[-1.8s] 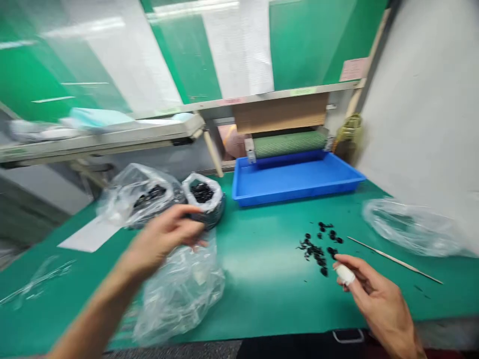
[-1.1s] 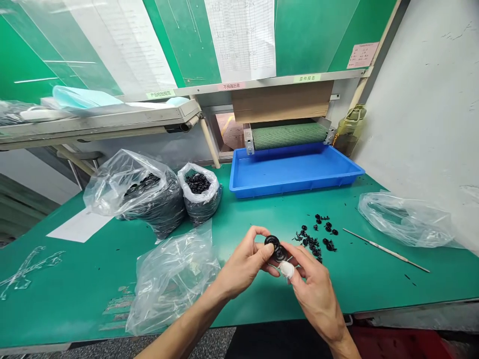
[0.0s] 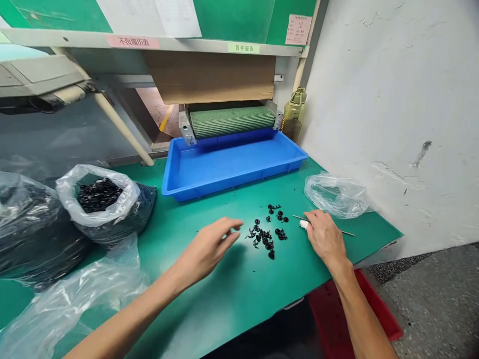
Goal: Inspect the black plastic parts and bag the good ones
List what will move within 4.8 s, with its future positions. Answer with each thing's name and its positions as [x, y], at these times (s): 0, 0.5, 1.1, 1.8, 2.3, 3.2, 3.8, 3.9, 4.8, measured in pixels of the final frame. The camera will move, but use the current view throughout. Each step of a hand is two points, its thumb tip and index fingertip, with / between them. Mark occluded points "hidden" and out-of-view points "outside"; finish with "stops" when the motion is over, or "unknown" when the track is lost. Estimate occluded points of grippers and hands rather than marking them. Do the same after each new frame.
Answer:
thin metal scraper tool: [323, 225] [321, 223] [297, 227] [288, 225] [294, 224] [301, 198] hidden hidden [291, 219]
handful of small black plastic parts: [270, 208] [273, 206] [265, 205] [261, 204] [264, 208] [257, 204] [257, 200] stops
left hand: [240, 234]/[247, 229] [273, 212]/[276, 211] [265, 210]/[262, 210] [263, 212]/[260, 208] [268, 216]/[268, 213] [256, 205]/[260, 206] [258, 203]/[260, 205] stops
right hand: [311, 222]/[304, 215] [316, 221]/[307, 222] [286, 228]/[273, 217] [278, 224]/[265, 213] [278, 221]/[268, 213] [290, 193]/[283, 190] [278, 212]/[266, 203] [280, 213]/[267, 204] [279, 217]/[267, 212]

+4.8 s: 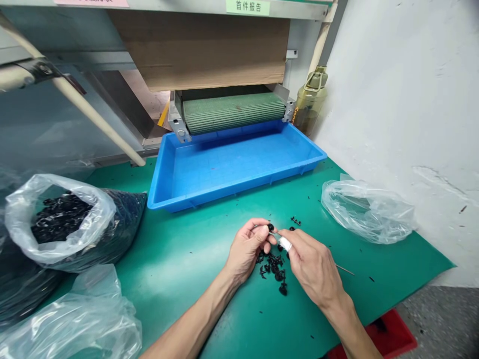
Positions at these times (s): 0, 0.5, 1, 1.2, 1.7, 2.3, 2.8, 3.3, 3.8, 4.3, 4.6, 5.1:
thin metal scraper tool: [313, 253] [318, 255] [319, 255] [325, 251] [316, 243] [311, 247] [319, 264] [326, 269] [318, 272] [326, 250] [319, 243] [313, 255]
handful of small black plastic parts: [270, 227] [267, 227] [272, 233] [273, 233] [267, 229] [278, 239] [278, 235] [275, 236] [273, 238] [268, 233] [273, 237] [277, 239]
left hand: [269, 227]/[269, 225] [268, 227]/[267, 223] [275, 234]/[277, 230] [278, 237]/[279, 233] [271, 227]/[272, 226] [277, 230]/[282, 233] [278, 235]/[281, 229] [281, 237]/[280, 233] [281, 239]/[277, 235] [273, 233]/[271, 228] [276, 228]/[278, 230] [283, 236]/[285, 234]
right hand: [293, 243]/[277, 234] [298, 243]/[282, 230] [295, 245]/[278, 234] [294, 242]/[280, 234] [302, 238]/[292, 240] [294, 240]/[282, 235] [303, 250]/[287, 229] [296, 249]/[286, 239] [294, 250]/[283, 248] [307, 233]/[298, 224] [303, 231]/[292, 229] [298, 243]/[284, 238]

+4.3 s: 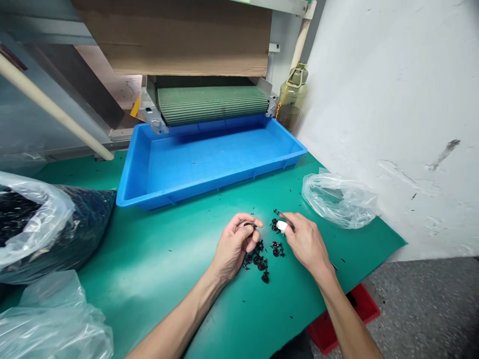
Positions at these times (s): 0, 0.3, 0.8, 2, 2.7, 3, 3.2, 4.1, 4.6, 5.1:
thin metal scraper tool: [305, 239] [298, 233] [292, 243] [293, 236] [300, 254] [305, 261] [306, 257] [307, 253] [296, 251] [308, 262]
handful of small black plastic parts: [250, 226] [255, 230] [259, 231] [252, 226] [264, 237] [263, 232] [264, 232] [251, 233] [262, 234] [265, 231]
left hand: [255, 226]/[252, 221] [257, 220]/[260, 223] [264, 228]/[267, 226] [258, 224]/[258, 221] [268, 229]/[269, 233] [264, 227]/[268, 226] [264, 229]/[268, 226] [254, 219]/[259, 219] [266, 229]/[267, 230] [266, 231]/[266, 226]
right hand: [288, 225]/[279, 217] [284, 223]/[274, 222] [278, 234]/[266, 230] [286, 232]/[275, 232] [283, 238]/[264, 233] [285, 244]/[271, 229] [281, 244]/[269, 233] [288, 236]/[276, 224] [282, 236]/[263, 226] [285, 245]/[272, 234]

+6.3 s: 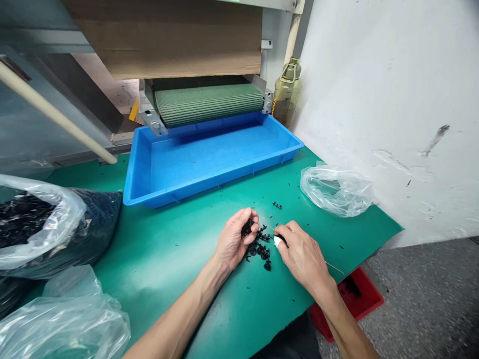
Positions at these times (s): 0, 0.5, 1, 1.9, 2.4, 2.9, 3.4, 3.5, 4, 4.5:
thin metal scraper tool: [308, 254] [304, 252] [313, 258] [315, 259] [312, 257] [313, 259] stops
handful of small black plastic parts: [248, 226] [264, 230] [260, 228] [251, 228] [264, 229] [266, 226] [266, 227] [267, 227] [264, 229] [264, 231]
left hand: [253, 209]/[256, 216] [272, 226]/[274, 226] [270, 225]/[271, 224] [259, 215]/[260, 213] [271, 226]/[273, 222] [271, 226]/[271, 221] [273, 227]/[272, 219] [273, 227]/[274, 221] [273, 229]/[269, 223] [276, 229]/[273, 227]
right hand: [285, 238]/[275, 236] [288, 240]/[272, 227] [284, 238]/[275, 231] [294, 244]/[280, 238] [299, 243]/[281, 222] [292, 244]/[278, 233] [292, 242]/[278, 230] [292, 243]/[278, 231] [294, 247]/[280, 233] [293, 242]/[279, 232]

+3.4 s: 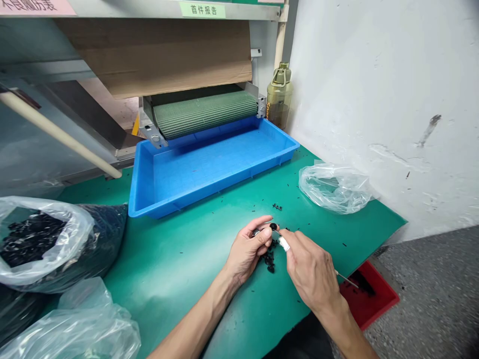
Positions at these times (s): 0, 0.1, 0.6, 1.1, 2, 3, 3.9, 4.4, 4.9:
thin metal scraper tool: [315, 258] [315, 258] [316, 262] [317, 260] [319, 264] [298, 262] [298, 240] [298, 238] [298, 246]
handful of small black plastic parts: [266, 229] [266, 230] [263, 231] [264, 233] [263, 234] [245, 231] [263, 236] [265, 236] [267, 236]
left hand: [272, 229]/[272, 221] [272, 229]/[273, 223] [273, 231]/[269, 225] [275, 231]/[273, 229] [276, 233]/[271, 228] [246, 210]/[250, 215] [267, 225]/[273, 233] [272, 232]/[280, 230] [268, 226]/[276, 236]
right hand: [292, 243]/[279, 232] [292, 243]/[278, 233] [294, 247]/[280, 234] [293, 243]/[279, 233] [290, 242]/[280, 234] [279, 245]/[267, 244] [278, 237]/[276, 240] [283, 232]/[274, 229] [283, 236]/[273, 232]

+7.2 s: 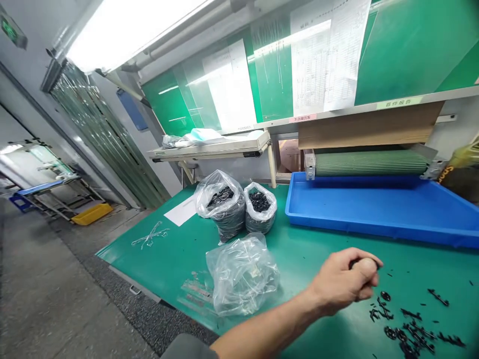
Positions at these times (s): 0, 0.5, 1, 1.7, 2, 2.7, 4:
handful of small black plastic parts: [364, 265] [256, 194] hidden hidden hidden hidden hidden
small black plastic part: hidden hidden hidden [402, 296] [400, 294] [402, 295] [407, 305]
left hand: [380, 261]/[379, 265] [260, 181]/[260, 186] [299, 203]/[304, 203] [408, 300]/[402, 293] [403, 296]/[397, 290] [404, 298]/[402, 292] [410, 305]/[406, 301]

